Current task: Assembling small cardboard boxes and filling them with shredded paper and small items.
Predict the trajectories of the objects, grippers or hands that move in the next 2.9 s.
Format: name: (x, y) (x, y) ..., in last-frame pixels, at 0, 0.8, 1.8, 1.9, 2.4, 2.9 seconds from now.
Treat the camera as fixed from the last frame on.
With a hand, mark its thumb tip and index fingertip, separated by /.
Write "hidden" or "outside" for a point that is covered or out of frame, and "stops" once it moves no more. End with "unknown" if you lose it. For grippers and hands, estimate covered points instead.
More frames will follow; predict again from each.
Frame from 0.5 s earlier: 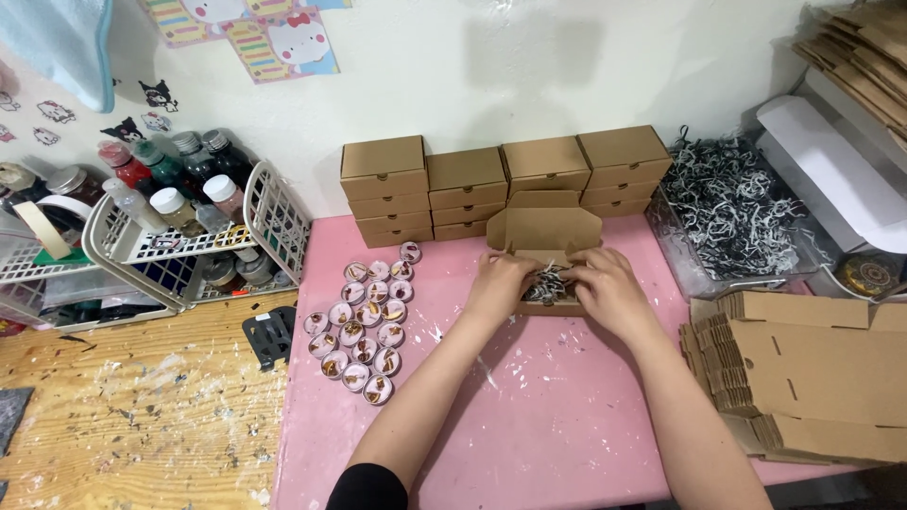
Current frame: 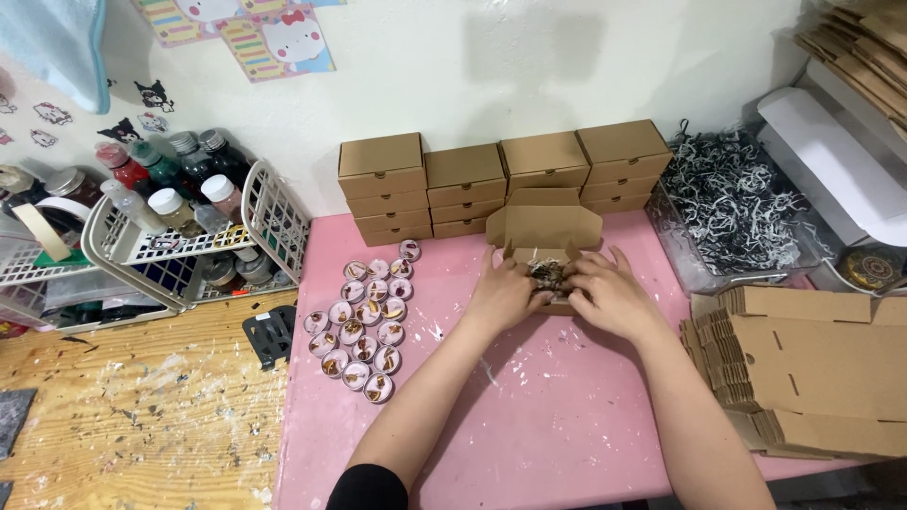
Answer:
left hand: (547, 298)/(525, 290) (515, 260)/(517, 251) (579, 310)/(549, 301) (580, 310)/(551, 300) (582, 315)/(569, 292) (582, 316)/(563, 297)
right hand: (572, 291)/(565, 277) (550, 295)/(542, 292) (697, 261)/(715, 236) (708, 259)/(713, 243) (711, 241)/(727, 220) (709, 245)/(717, 235)

